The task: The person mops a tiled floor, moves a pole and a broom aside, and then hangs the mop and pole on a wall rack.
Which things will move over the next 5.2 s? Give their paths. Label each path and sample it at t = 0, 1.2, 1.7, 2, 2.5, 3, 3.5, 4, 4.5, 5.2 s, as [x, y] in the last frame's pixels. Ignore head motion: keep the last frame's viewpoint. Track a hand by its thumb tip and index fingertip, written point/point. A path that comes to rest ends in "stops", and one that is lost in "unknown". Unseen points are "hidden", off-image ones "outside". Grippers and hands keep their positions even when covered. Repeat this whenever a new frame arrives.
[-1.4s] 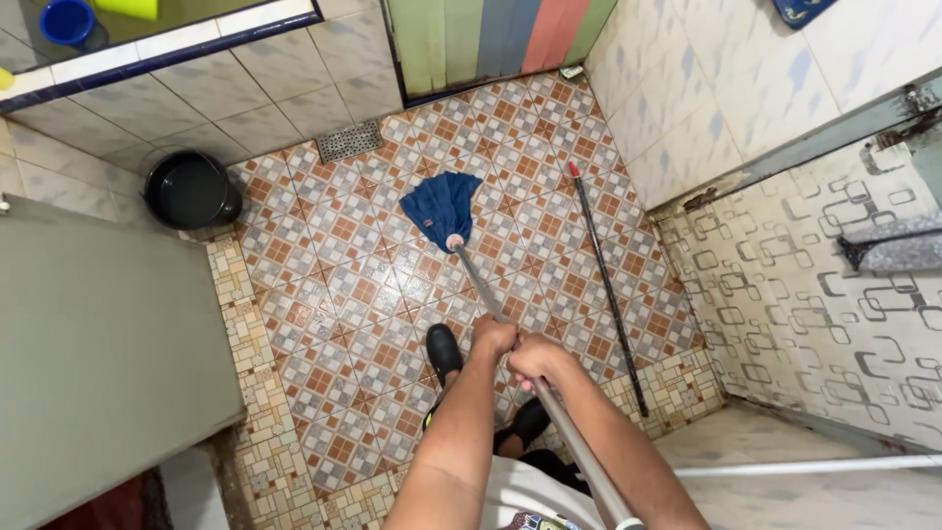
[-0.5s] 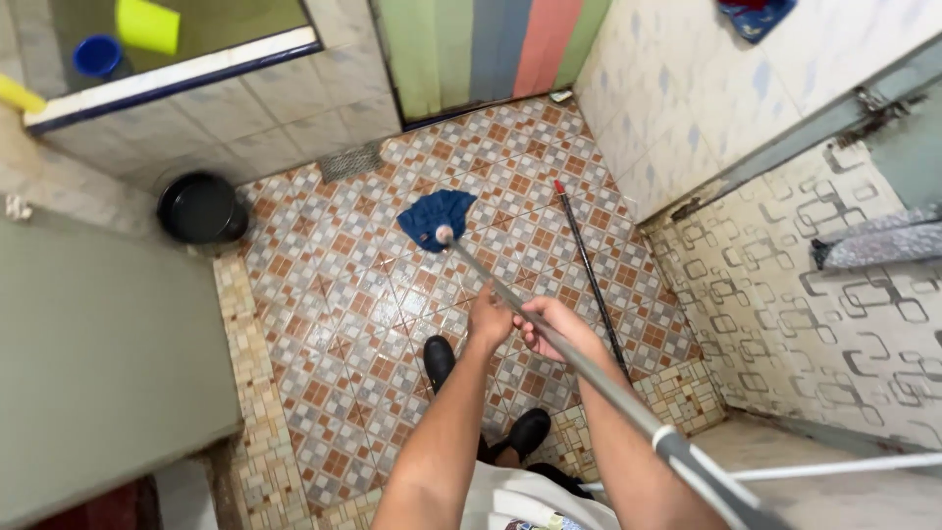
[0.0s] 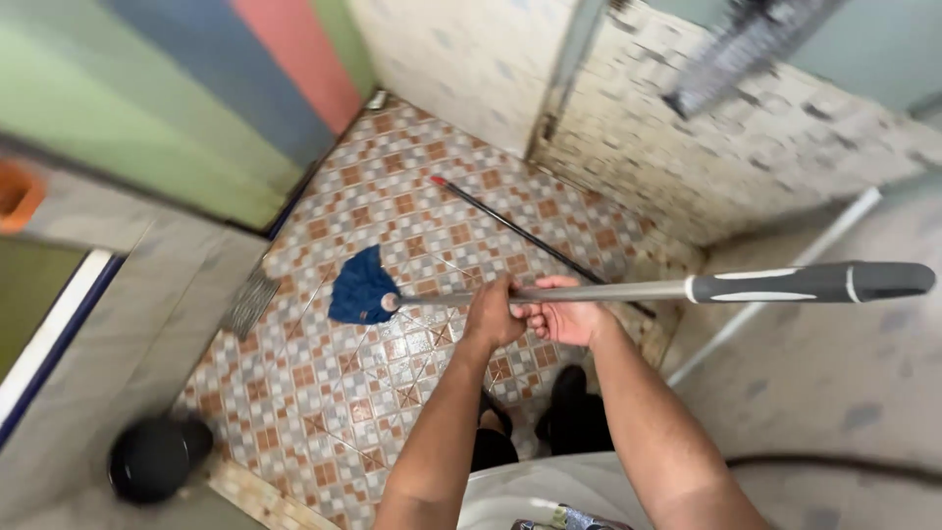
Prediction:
blue cloth mop with silver handle: [527, 296] [569, 255] [578, 247] [580, 256] [570, 228] [480, 253] [770, 192] outside hidden hidden
black pole with red tip: [542, 246] [542, 246] [542, 246] [566, 257] [549, 233] [537, 211] [734, 266] outside hidden hidden
left hand: [523, 314]/[516, 287] [566, 261]/[563, 252] [580, 253]/[578, 249] [586, 263]/[582, 260] [582, 234]/[577, 232] [580, 209]/[572, 214] [787, 214]/[724, 226] outside unknown
right hand: [541, 280]/[516, 295] [596, 262]/[597, 268] [591, 261]/[599, 256] [594, 268]/[600, 255] [580, 259]/[586, 252] [554, 281]/[566, 279] [683, 297]/[709, 295] outside unknown

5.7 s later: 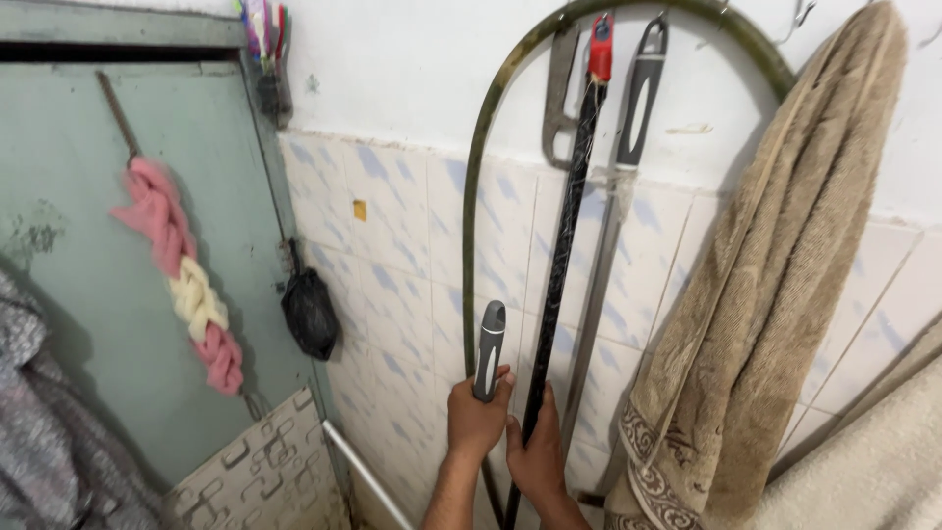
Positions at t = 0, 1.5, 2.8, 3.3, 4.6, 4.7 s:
blue cloth mop with silver handle: [486, 375] outside outside outside outside outside
left hand: [510, 374]/[507, 371] outside outside outside outside outside
right hand: [512, 418]/[550, 383] outside outside outside outside outside

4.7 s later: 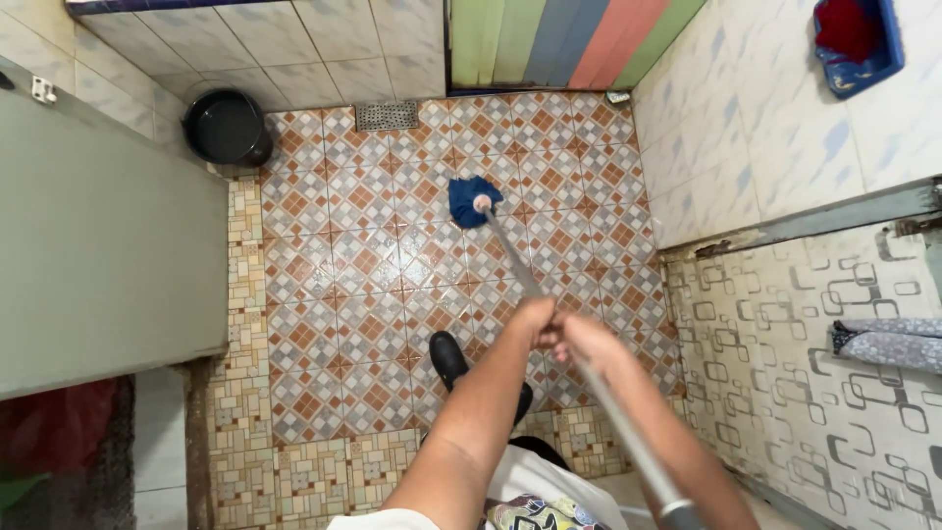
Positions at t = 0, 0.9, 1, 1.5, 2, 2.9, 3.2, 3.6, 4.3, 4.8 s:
blue cloth mop with silver handle: [530, 287] [473, 205] [466, 187] [452, 219] [468, 300] [449, 280] [443, 275] [443, 270] [441, 268] [423, 296]
left hand: [553, 301]/[559, 310] [489, 217]/[490, 233] [479, 201]/[458, 190] [476, 245]/[472, 251] [501, 332]/[495, 339] [469, 287]/[449, 296] [466, 288]/[443, 296] [467, 283]/[444, 294] [462, 284]/[445, 297] [442, 315]/[433, 324]
right hand: [553, 320]/[541, 329] [480, 247]/[478, 244] [474, 232]/[474, 230] [468, 275]/[466, 275] [489, 367]/[484, 363] [452, 332]/[449, 325] [442, 332]/[441, 324] [440, 329]/[438, 318] [442, 323]/[440, 316] [422, 357]/[423, 351]

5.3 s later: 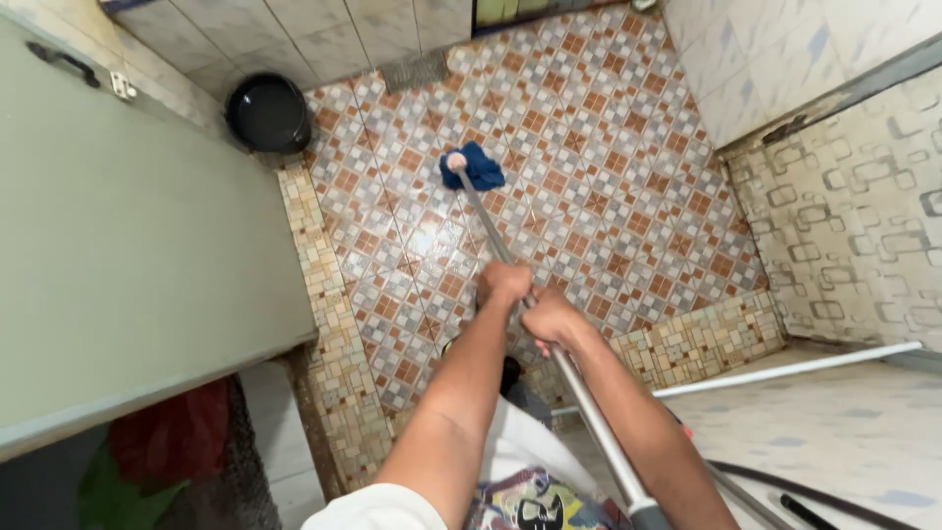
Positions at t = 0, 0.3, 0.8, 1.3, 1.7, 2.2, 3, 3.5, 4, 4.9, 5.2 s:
blue cloth mop with silver handle: [505, 256] [506, 249] [484, 131] [495, 155] [509, 237] [472, 257] [430, 114] [436, 183] [448, 294] [439, 222] [426, 133]
left hand: [524, 277]/[515, 284] [524, 262]/[519, 271] [503, 150]/[486, 153] [514, 178]/[498, 169] [530, 269]/[517, 258] [495, 278]/[488, 289] [456, 138]/[435, 125] [464, 217]/[445, 195] [481, 326]/[474, 316] [461, 258]/[458, 247] [452, 172]/[445, 163]
right hand: [526, 314]/[519, 312] [516, 301]/[516, 299] [496, 169]/[489, 163] [512, 215]/[511, 211] [527, 306]/[516, 294] [491, 322]/[486, 312] [448, 167]/[447, 164] [461, 240]/[462, 238] [483, 389]/[484, 367] [463, 290]/[457, 252] [434, 184]/[435, 172]

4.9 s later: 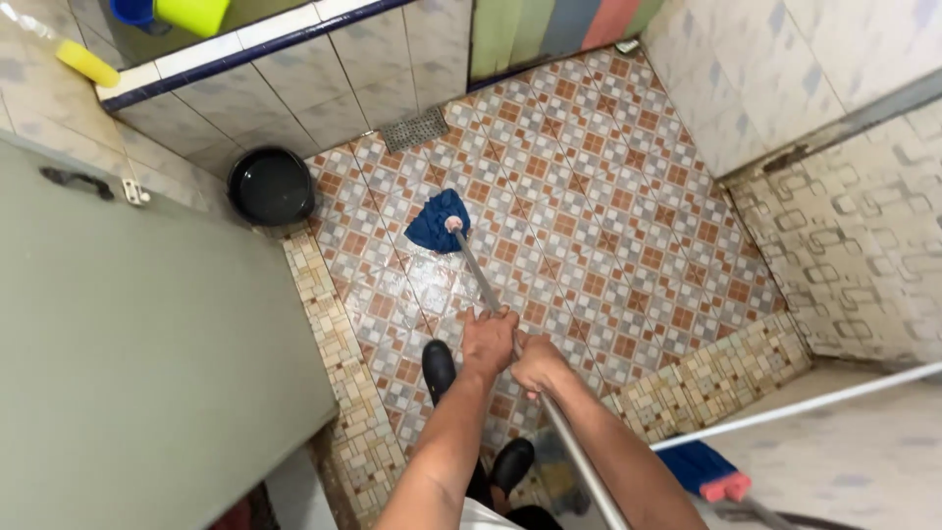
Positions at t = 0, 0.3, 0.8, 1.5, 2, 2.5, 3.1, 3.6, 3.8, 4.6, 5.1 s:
blue cloth mop with silver handle: [492, 302] [469, 215] [473, 249] [487, 388] [441, 289] [405, 214] [436, 356] [437, 385] [420, 364] [361, 209] [392, 343]
left hand: [516, 335]/[511, 323] [497, 249]/[488, 239] [496, 286]/[494, 273] [515, 412]/[515, 399] [463, 322]/[469, 312] [425, 247]/[428, 236] [460, 387]/[463, 367] [466, 411]/[469, 402] [447, 388]/[448, 380] [382, 230]/[387, 228] [420, 376]/[422, 361]
right hand: [529, 373]/[512, 330] [487, 268]/[482, 252] [503, 309]/[491, 286] [518, 484]/[514, 427] [469, 344]/[464, 318] [429, 262]/[423, 243] [470, 419]/[458, 392] [475, 473]/[459, 426] [451, 426]/[442, 392] [381, 255]/[380, 228] [425, 413]/[421, 370]

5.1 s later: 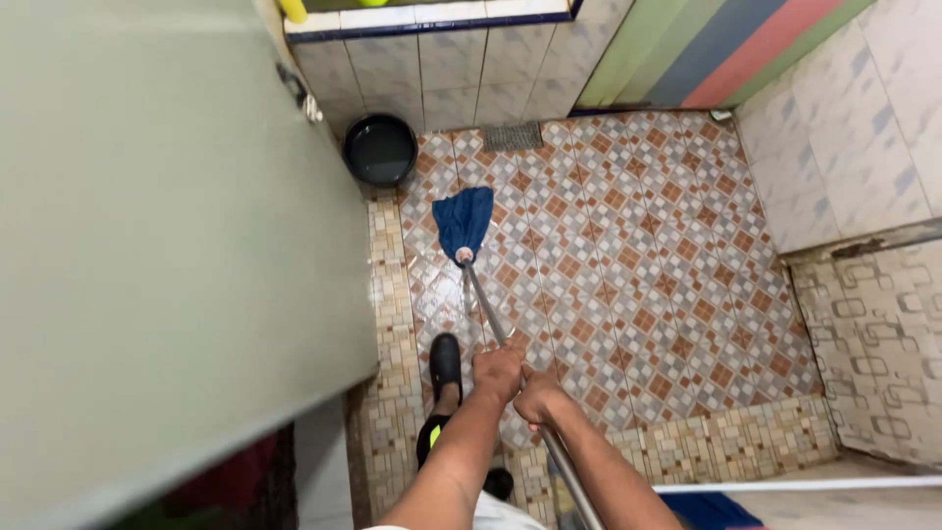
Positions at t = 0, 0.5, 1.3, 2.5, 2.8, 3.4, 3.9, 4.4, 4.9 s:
blue cloth mop with silver handle: [500, 336] [508, 416] [466, 223] [446, 402] [444, 332] [434, 233] [413, 343] [419, 394] [414, 327]
left hand: [515, 373]/[518, 361] [524, 454]/[528, 434] [475, 257]/[482, 246] [462, 441]/[469, 423] [459, 368]/[465, 352] [444, 265]/[447, 263] [435, 374]/[436, 361] [436, 427]/[445, 403] [441, 359]/[448, 336]
right hand: [532, 406]/[526, 367] [528, 494]/[526, 466] [492, 279]/[488, 258] [469, 480]/[463, 442] [468, 404]/[459, 370] [453, 287]/[450, 272] [442, 407]/[434, 371] [433, 472]/[436, 433] [440, 387]/[436, 343]

